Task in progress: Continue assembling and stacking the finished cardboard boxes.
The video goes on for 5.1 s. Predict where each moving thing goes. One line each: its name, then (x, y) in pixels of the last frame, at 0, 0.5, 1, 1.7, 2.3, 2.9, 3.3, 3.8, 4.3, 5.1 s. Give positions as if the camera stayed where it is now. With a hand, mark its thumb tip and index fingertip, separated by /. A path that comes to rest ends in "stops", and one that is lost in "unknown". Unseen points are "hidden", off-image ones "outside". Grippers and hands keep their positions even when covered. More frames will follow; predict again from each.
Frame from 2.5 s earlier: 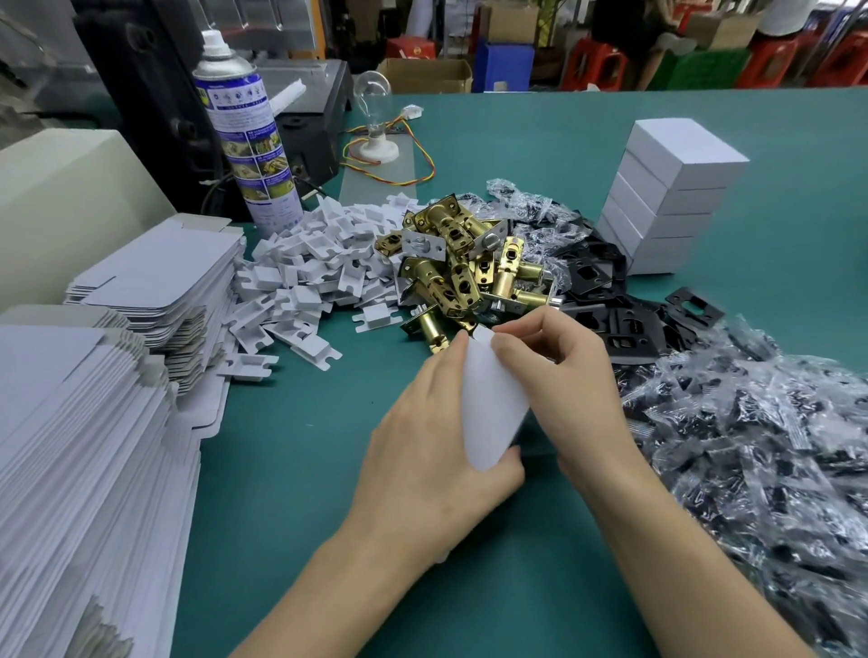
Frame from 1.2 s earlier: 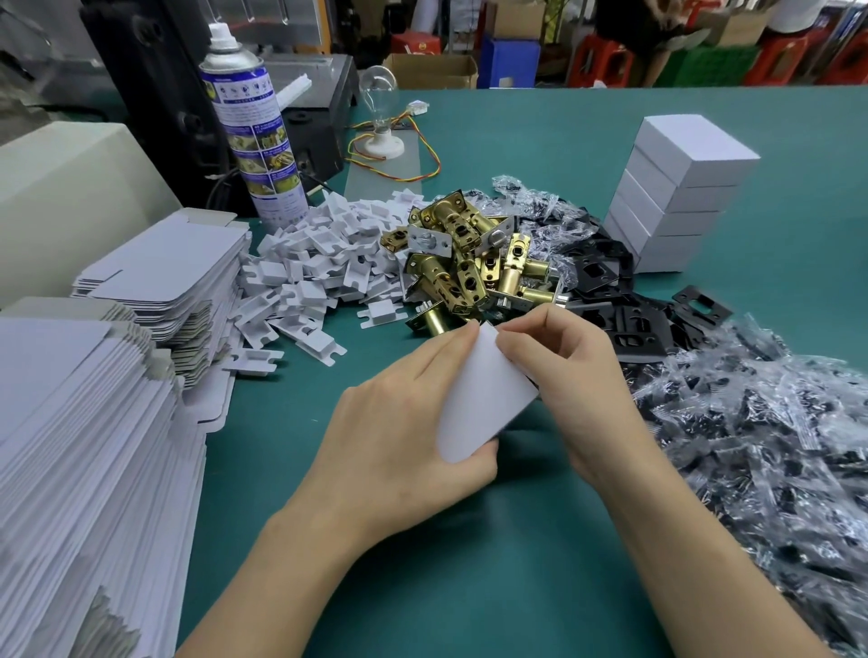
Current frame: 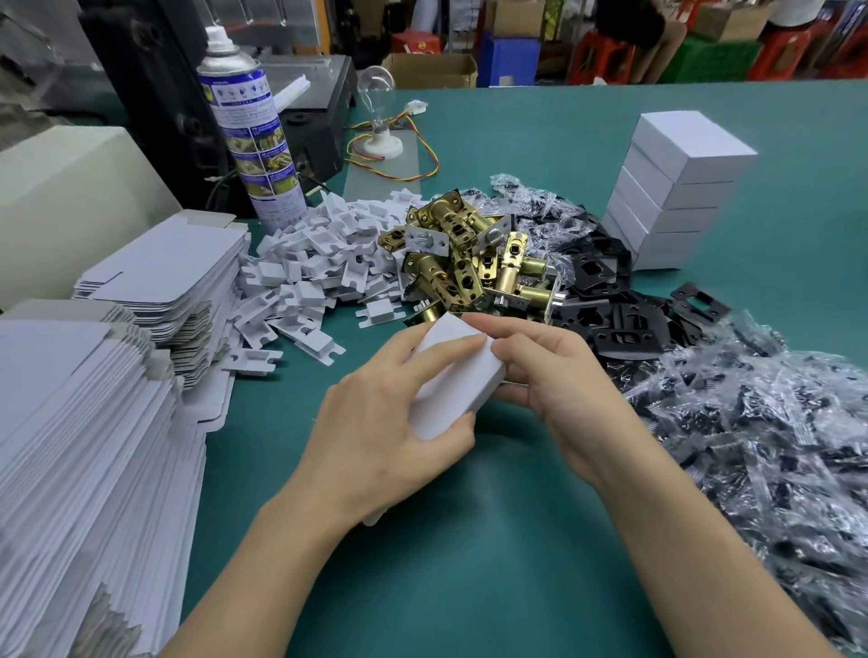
white cardboard box: (450, 384) (448, 406) (449, 421) (465, 435) (415, 396) (451, 334) (400, 354) (455, 382) (386, 344) (447, 361)
brass door latch: (431, 313) (431, 313) (431, 313) (431, 313) (431, 313) hidden hidden hidden (511, 350) (492, 313)
left hand: (469, 417)/(489, 333) (464, 352)/(444, 298) (417, 339)/(430, 341) (428, 341)/(450, 350) (386, 330)/(392, 362) (425, 353)/(432, 315) (368, 331)/(376, 334) (462, 408)/(440, 349) (413, 346)/(384, 294) (466, 387)/(435, 348)
right hand: (497, 349)/(462, 321) (482, 337)/(474, 321) (471, 342)/(461, 346) (467, 343)/(460, 352) (456, 387)/(420, 331) (463, 361)/(463, 336) (441, 375)/(464, 349) (475, 374)/(493, 373) (513, 296)/(527, 314) (574, 262)/(551, 268)

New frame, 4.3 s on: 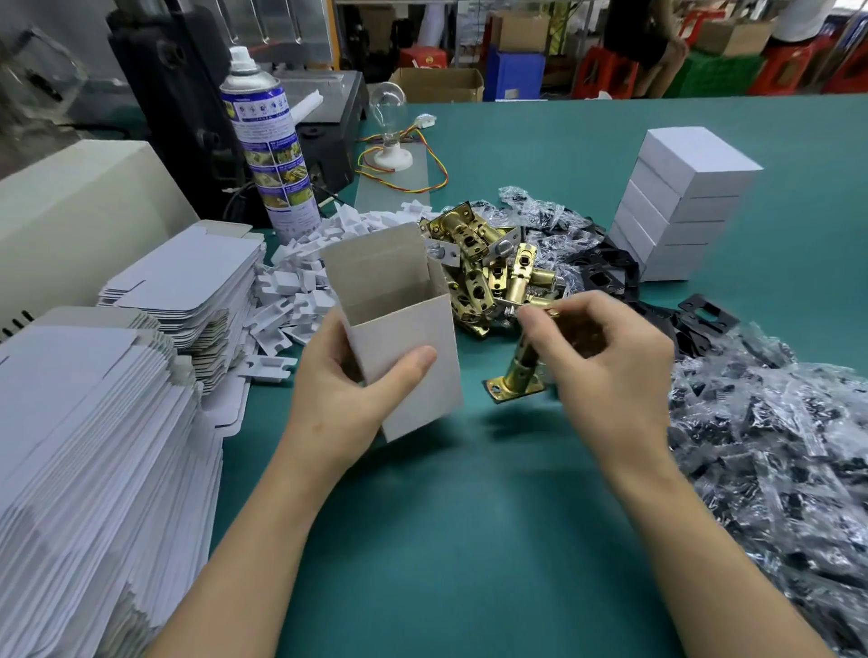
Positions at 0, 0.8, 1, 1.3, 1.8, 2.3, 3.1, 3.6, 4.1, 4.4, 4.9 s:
white cardboard box: (403, 353) (460, 369) (473, 377) (466, 365) (466, 366) (463, 367) (462, 368) (439, 388) (438, 392) (441, 390) (451, 378)
brass door latch: (525, 360) (508, 323) (512, 347) (503, 335) hidden hidden hidden hidden hidden hidden hidden
white plastic clip: (334, 352) (334, 352) (334, 352) (334, 352) (334, 352) (334, 352) (334, 352) (334, 352) (334, 352) (350, 365) (347, 285)
left hand: (429, 354)/(401, 304) (480, 395)/(448, 356) (491, 401)/(467, 354) (472, 393)/(465, 347) (465, 392)/(454, 338) (461, 392)/(451, 346) (461, 392)/(451, 349) (469, 392)/(454, 337) (333, 376)/(338, 355) (335, 368)/(343, 344) (350, 293)/(331, 243)
right hand: (525, 307)/(539, 324) (587, 275)/(564, 280) (547, 288)/(552, 301) (484, 326)/(516, 333) (578, 328)/(573, 325) (535, 371)/(547, 339) (557, 359)/(542, 337) (557, 376)/(538, 344) (487, 413)/(445, 354) (456, 406)/(447, 368) (462, 389)/(460, 352)

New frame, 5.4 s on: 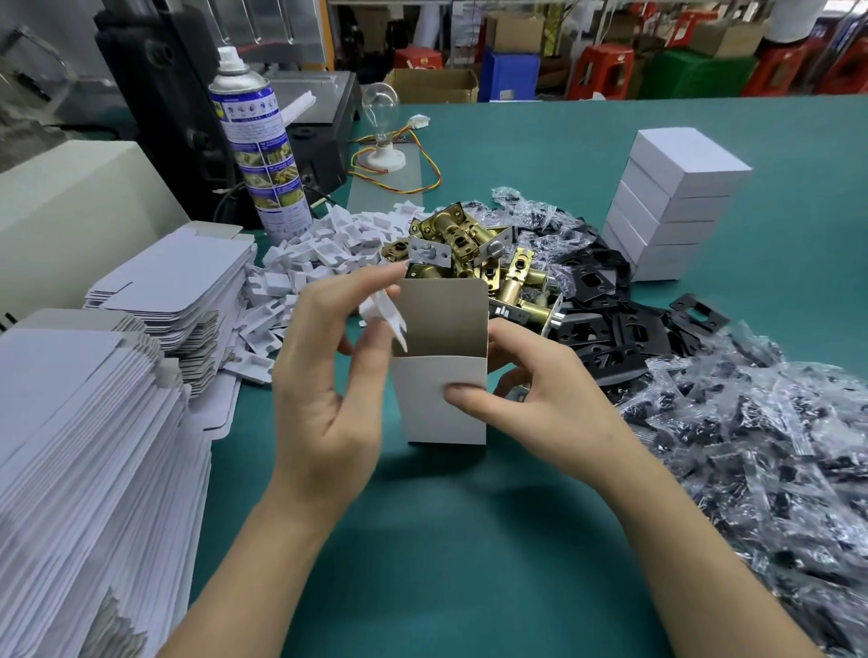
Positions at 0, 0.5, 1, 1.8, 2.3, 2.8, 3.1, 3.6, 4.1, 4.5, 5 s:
white cardboard box: (442, 380) (440, 379) (443, 380) (445, 388) (446, 388) (450, 400) (454, 399) (452, 397) (455, 397) (449, 403) (467, 394)
white plastic clip: (385, 315) (368, 295) (424, 343) (411, 351) hidden hidden hidden hidden hidden hidden hidden
black metal strike plate: (617, 369) (617, 369) (617, 369) (617, 369) (617, 369) (607, 365) (603, 364) (594, 327) (495, 325) (429, 373) (458, 352)
left hand: (374, 321)/(394, 274) (354, 300)/(351, 277) (389, 333)/(417, 311) (391, 337)/(402, 328) (457, 396)/(444, 321) (479, 439)/(470, 389) (477, 435)/(469, 389) (476, 432)/(469, 384) (480, 430)/(468, 380) (483, 433)/(457, 386) (480, 423)/(464, 364)
right hand: (453, 390)/(450, 356) (453, 389)/(449, 355) (452, 391)/(447, 353) (448, 405)/(451, 373) (466, 394)/(458, 341) (592, 352)/(574, 331) (594, 370)/(579, 336) (582, 338)/(569, 304) (508, 311)/(544, 305) (440, 362)/(433, 360) (464, 351)/(442, 339)

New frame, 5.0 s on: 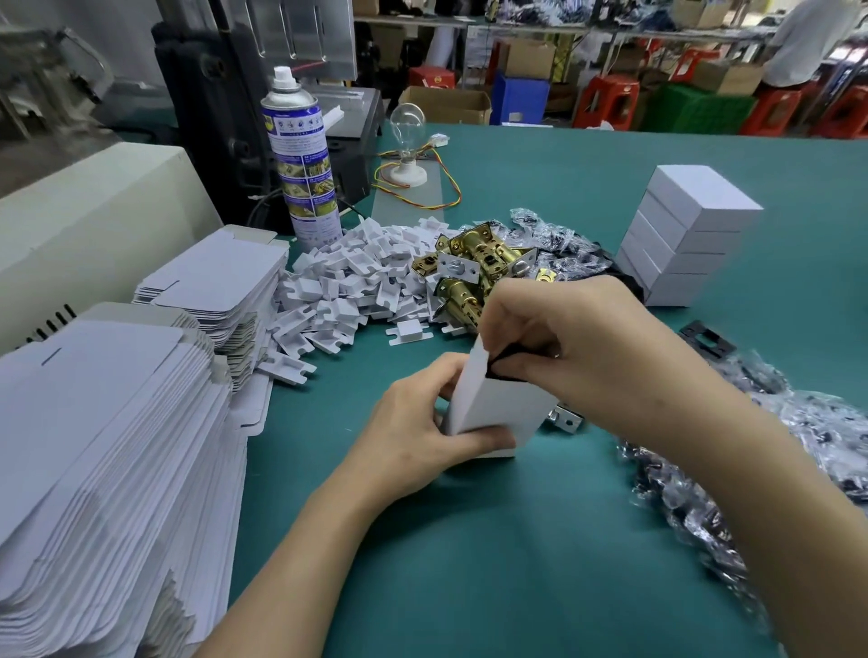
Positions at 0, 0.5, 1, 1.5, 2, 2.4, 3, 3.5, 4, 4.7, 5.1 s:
white cardboard box: (499, 404) (488, 391) (498, 408) (491, 386) (483, 399) (491, 405) (473, 409) (473, 402) (482, 393) stops
black metal strike plate: (507, 364) (492, 343) hidden hidden hidden hidden hidden hidden hidden hidden hidden
small clear bag of screws: hidden hidden hidden hidden (637, 393) (633, 359) (472, 380) hidden hidden hidden hidden
left hand: (512, 432)/(497, 375) (505, 420)/(488, 373) (506, 410)/(490, 368) (492, 399)/(478, 364) (506, 436)/(499, 375) (513, 438)/(505, 386) (509, 427)/(497, 398) (497, 427)/(494, 398) (501, 413)/(495, 378) (467, 363)/(466, 318) (446, 346)/(466, 343)
right hand: (504, 363)/(491, 351) (493, 314)/(495, 291) (497, 333)/(483, 319) (576, 274)/(569, 262) (619, 399)/(622, 366) (631, 334)/(645, 336) (468, 357)/(472, 350) (489, 383)/(459, 357) (510, 391)/(479, 362) (513, 342)/(504, 336) (515, 348)/(504, 352)

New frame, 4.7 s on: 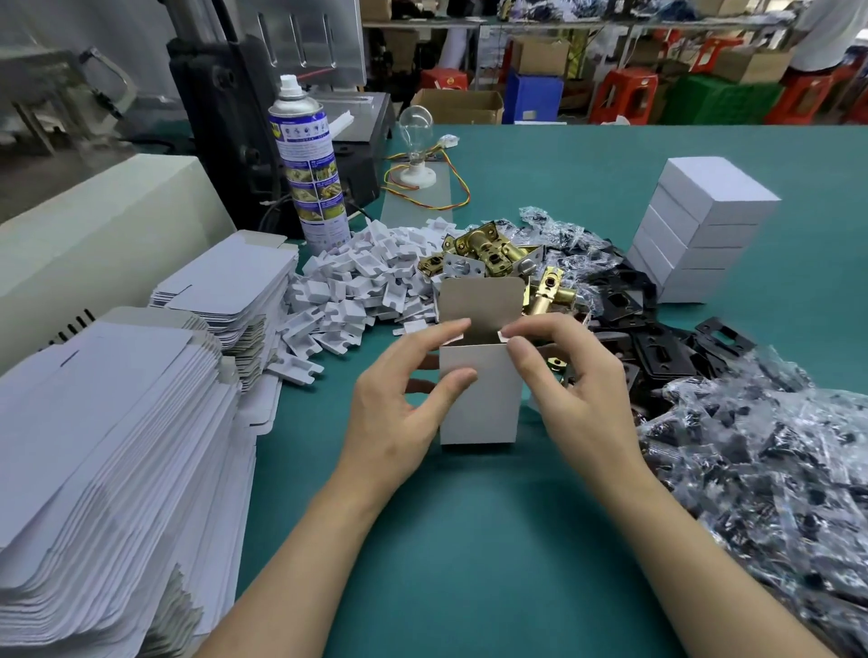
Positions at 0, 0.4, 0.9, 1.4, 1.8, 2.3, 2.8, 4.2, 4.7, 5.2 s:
white cardboard box: (480, 383) (483, 387) (489, 391) (486, 395) (486, 396) (485, 399) (486, 398) (461, 366) (539, 284) (734, 137)
left hand: (468, 362)/(466, 317) (446, 346)/(466, 342) (451, 351)/(453, 316) (449, 377)/(468, 363) (468, 363)/(474, 349) (462, 359)/(480, 351) (472, 372)/(478, 358) (441, 344)/(422, 316) (436, 328)/(445, 291) (441, 333)/(453, 302)
right hand: (515, 340)/(505, 335) (516, 347)/(505, 351) (521, 345)/(504, 324) (516, 353)/(493, 351) (510, 355)/(494, 333) (510, 360)/(486, 344) (513, 370)/(494, 342) (433, 447)/(489, 330) (549, 306)/(580, 275) (719, 154)/(767, 124)

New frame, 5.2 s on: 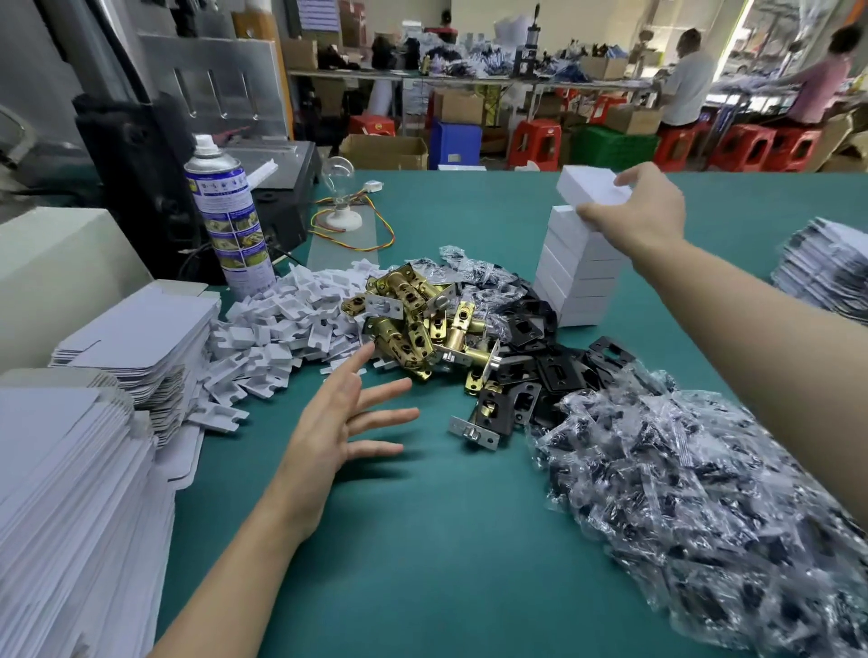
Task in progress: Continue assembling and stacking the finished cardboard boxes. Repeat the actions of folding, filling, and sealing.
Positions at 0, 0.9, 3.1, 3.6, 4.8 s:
white cardboard box: (595, 191) (586, 210) stops
flat white box blank: hidden hidden (247, 247) (393, 450) (381, 423)
left hand: (356, 370)/(371, 340) (364, 379)/(377, 350) (344, 392)/(356, 380) (371, 377)/(431, 403) (379, 383)/(383, 369)
right hand: (583, 206)/(615, 182) (573, 230)/(606, 203) (343, 189)/(348, 172) (441, 359)/(444, 340) (400, 391)/(397, 379)

